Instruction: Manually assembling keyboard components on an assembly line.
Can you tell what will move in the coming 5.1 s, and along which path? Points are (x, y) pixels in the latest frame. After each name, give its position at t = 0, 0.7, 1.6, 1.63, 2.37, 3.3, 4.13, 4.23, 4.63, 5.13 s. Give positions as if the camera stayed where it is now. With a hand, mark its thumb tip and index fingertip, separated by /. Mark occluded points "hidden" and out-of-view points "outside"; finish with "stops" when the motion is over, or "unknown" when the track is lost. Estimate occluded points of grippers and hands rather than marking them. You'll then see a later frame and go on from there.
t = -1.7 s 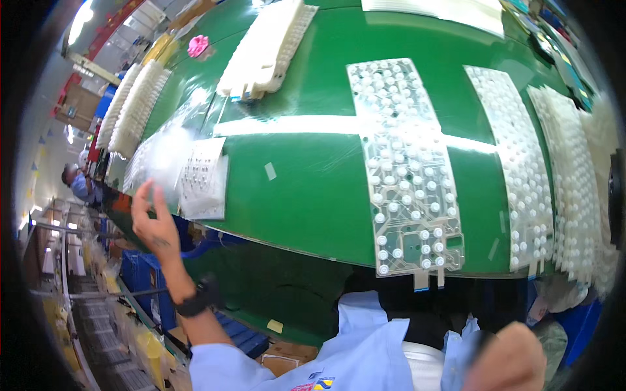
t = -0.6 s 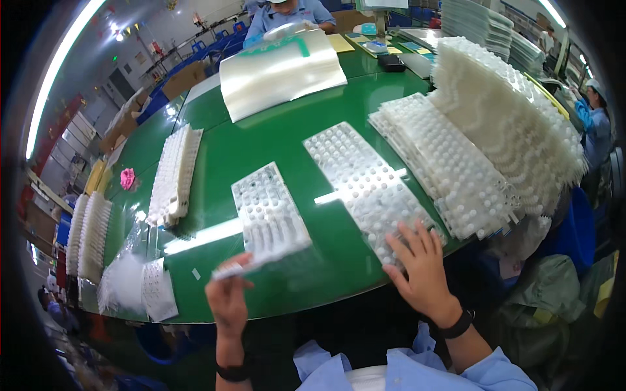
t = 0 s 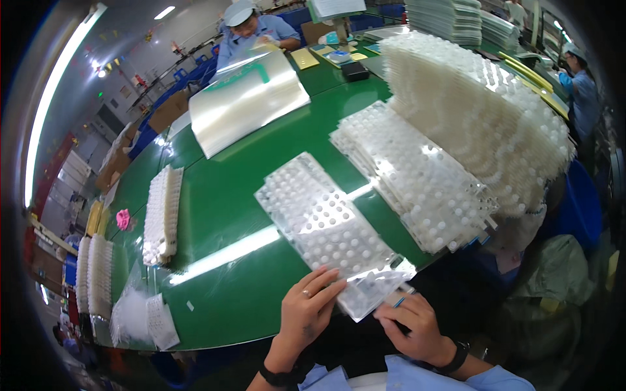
clear keyboard membrane sheet with white domes: (331, 233) (344, 249) (419, 180) (420, 182) hidden hidden hidden hidden hidden hidden
clear keyboard membrane sheet with white domes: (323, 238) (339, 252) hidden hidden hidden hidden hidden hidden hidden hidden
short stack of keyboard membrane sheets: (416, 176) (416, 176) (416, 183) (416, 183) (308, 310) (302, 249) (300, 256) (298, 260) (295, 253) (302, 259)
left hand: (333, 293)/(343, 282) (288, 274)/(283, 239) (363, 117)/(355, 112) (366, 123)/(358, 118) (236, 359)/(225, 346) (235, 308)/(204, 268) (222, 312)/(198, 277) (219, 316)/(192, 274) (216, 313)/(188, 278) (217, 314)/(195, 280)
right hand: (378, 323)/(381, 308) (417, 292)/(414, 267) (494, 249)/(498, 236) (494, 247)/(490, 237) (382, 266)/(379, 239) (412, 263)/(415, 188) (402, 267)/(392, 204) (402, 271)/(388, 199) (377, 251)/(386, 193) (387, 255)/(385, 193)

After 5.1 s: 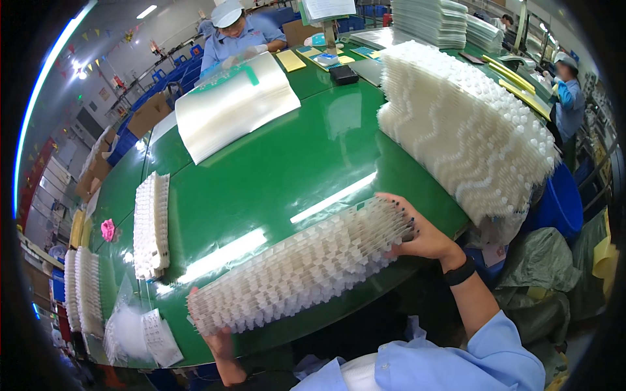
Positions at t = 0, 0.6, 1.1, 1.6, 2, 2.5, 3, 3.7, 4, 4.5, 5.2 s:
short stack of keyboard membrane sheets: (305, 266) (300, 265) (297, 269) (361, 247) (394, 214) (420, 185) (410, 176) stops
clear keyboard membrane sheet with white domes: hidden hidden hidden hidden hidden hidden hidden (148, 222) (149, 225) (138, 229) (222, 289)
left hand: (222, 327)/(192, 293) (221, 319)/(201, 299) (210, 321)/(200, 298) (273, 200)/(279, 211) (313, 227)/(308, 215) (399, 215)/(380, 200) (383, 220)/(378, 209) (167, 268)/(146, 247) (153, 262)/(147, 247) (133, 252)/(132, 246) (241, 357)/(222, 336)
right hand: (387, 257)/(382, 199) (389, 257)/(380, 208) (391, 256)/(385, 213) (454, 265)/(446, 251) (457, 256)/(452, 244) (468, 240)/(460, 229) (485, 271)/(492, 252) (344, 296)/(336, 293) (348, 294)/(339, 291) (345, 297)/(336, 292) (264, 350)/(244, 320)

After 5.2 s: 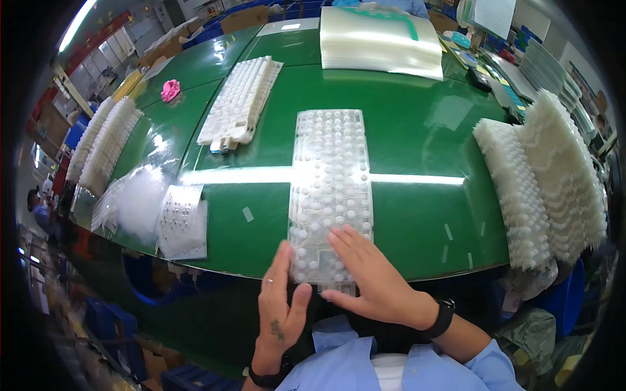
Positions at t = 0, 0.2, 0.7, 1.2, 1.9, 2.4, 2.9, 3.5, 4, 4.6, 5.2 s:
clear keyboard membrane sheet with white domes: (332, 194) (321, 198) (323, 194) (420, 130) (442, 155) (427, 188) (431, 196) stops
clear keyboard membrane sheet with white domes: hidden hidden hidden (316, 188) (308, 189) (296, 188) (305, 182) stops
small transparent sticker backing film: hidden hidden hidden hidden hidden hidden hidden (165, 209) (413, 314) (427, 316) (432, 317)
left hand: (309, 285)/(288, 251) (336, 295)/(326, 254) (316, 307)/(304, 260) (332, 280)/(328, 246) (318, 277)/(309, 250) (344, 293)/(350, 263) (188, 229)/(183, 217) (187, 240)/(176, 227) (409, 310)/(412, 279) (413, 321)/(417, 298) (422, 321)/(416, 310)
right hand: (334, 286)/(333, 241) (323, 283)/(326, 234) (323, 289)/(319, 243) (464, 213)/(455, 192) (496, 217)/(485, 185) (419, 282)/(418, 246) (458, 355)/(443, 318) (455, 380)/(435, 358) (429, 305)/(420, 291) (438, 319)/(441, 295) (446, 319)/(445, 313)

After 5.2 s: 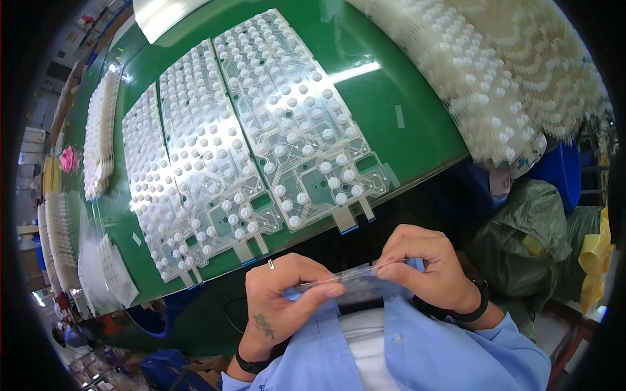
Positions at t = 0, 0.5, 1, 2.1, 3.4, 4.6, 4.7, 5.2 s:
small transparent sticker backing film: (354, 282) (374, 258) (390, 245) (382, 245) (376, 260) (368, 265) (370, 265) (364, 272)
left hand: (340, 290)/(327, 277) (349, 273)/(334, 262) (369, 263)/(352, 245) (365, 262)/(349, 247) (355, 278)/(329, 263) (343, 274)/(318, 273) (344, 275)/(318, 273) (347, 282)/(318, 280)
right hand: (380, 279)/(375, 268) (408, 253)/(411, 240) (403, 181)/(400, 174) unknown

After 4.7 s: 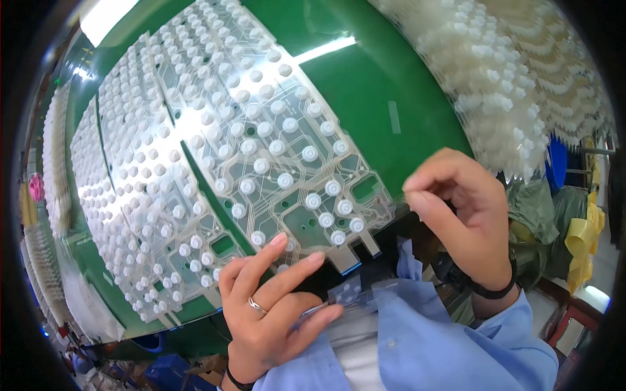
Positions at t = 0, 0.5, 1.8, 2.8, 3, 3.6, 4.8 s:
small transparent sticker backing film: (360, 295) (354, 303) (346, 311) (309, 313) (322, 303) stops
left hand: (332, 309)/(303, 309) (335, 315)/(304, 315) (332, 333)/(295, 326) (295, 330)/(263, 321) (310, 316)/(282, 314) (310, 323)/(280, 319) (314, 320)/(283, 319)
right hand: (412, 202)/(409, 191) (377, 172)/(376, 169) (391, 162)/(387, 125) (318, 309)/(310, 301) (320, 249)/(317, 237) (305, 241)/(302, 236) (314, 241)/(293, 213)

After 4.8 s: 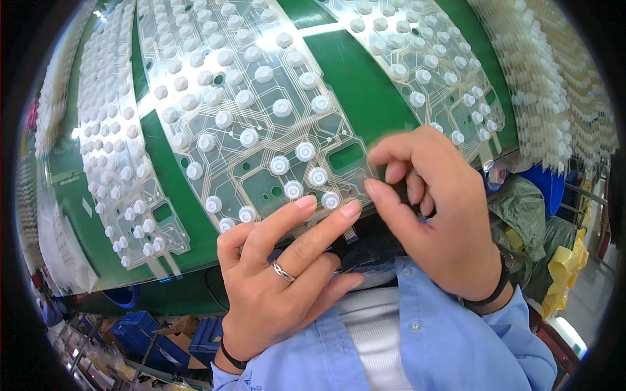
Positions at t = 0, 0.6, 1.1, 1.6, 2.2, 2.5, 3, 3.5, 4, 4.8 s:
clear keyboard membrane sheet with white domes: (235, 98) (235, 98) (235, 98) (235, 98) (235, 98) (235, 98) (235, 98) (301, 56) (389, 16) outside
clear keyboard membrane sheet with white domes: (114, 140) (114, 140) (114, 140) (114, 140) (114, 140) (114, 140) (114, 140) (114, 140) (99, 126) (97, 132)
small transparent sticker backing film: (370, 259) (372, 287) (358, 297) (353, 277) (347, 278) (348, 279) (348, 280) (369, 325) (243, 276) (349, 322)
left hand: (352, 281)/(315, 278) (361, 289)/(314, 282) (327, 276)/(299, 290) (329, 290)/(289, 293) (335, 298)/(288, 293) (337, 298)/(290, 294) (335, 307)/(284, 296) (347, 334)/(309, 329) (219, 269)/(197, 267) (348, 286)/(308, 290)
right hand: (383, 180)/(379, 139) (367, 289)/(360, 274) (375, 294)/(370, 276) (394, 168)/(390, 158) (373, 167)/(370, 163) (373, 168)/(370, 162) (385, 178)/(388, 161) (471, 180)/(463, 121) (503, 122)/(525, 88) (359, 314)/(353, 314)

